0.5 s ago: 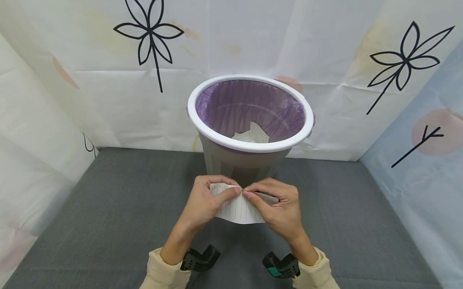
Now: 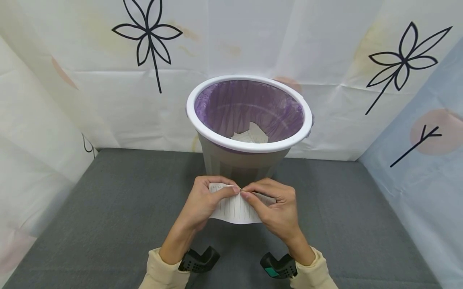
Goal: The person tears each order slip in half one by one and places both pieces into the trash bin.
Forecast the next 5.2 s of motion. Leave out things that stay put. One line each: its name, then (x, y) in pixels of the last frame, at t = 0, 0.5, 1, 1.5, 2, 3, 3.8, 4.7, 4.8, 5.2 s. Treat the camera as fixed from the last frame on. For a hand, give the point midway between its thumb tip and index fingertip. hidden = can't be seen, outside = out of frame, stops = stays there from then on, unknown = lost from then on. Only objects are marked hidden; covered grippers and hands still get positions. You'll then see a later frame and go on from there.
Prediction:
white lined order slip half: (225, 203) (224, 202) (223, 200) (223, 199) (222, 198) (221, 195) (218, 194) (211, 189) (207, 187) (190, 182)
white lined order slip half: (258, 206) (257, 204) (257, 202) (257, 200) (258, 198) (257, 195) (258, 194) (266, 194) (272, 192) (288, 186)
left hand: (239, 192) (239, 189) (238, 187) (236, 185) (235, 184) (233, 181) (229, 180) (219, 174) (215, 171) (196, 162)
right hand: (242, 194) (243, 192) (245, 191) (245, 191) (246, 190) (246, 188) (250, 187) (267, 180) (273, 179) (290, 172)

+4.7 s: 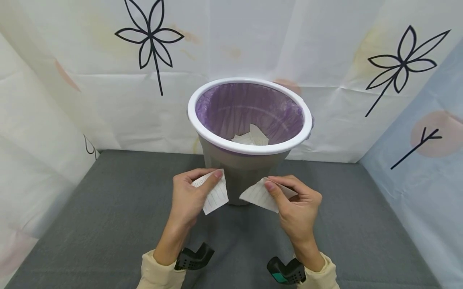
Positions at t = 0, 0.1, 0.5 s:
white lined order slip half: (211, 190) (208, 189) (191, 184)
white lined order slip half: (266, 195) (272, 193) (288, 188)
left hand: (219, 175) (215, 172) (197, 163)
right hand: (267, 181) (273, 180) (290, 173)

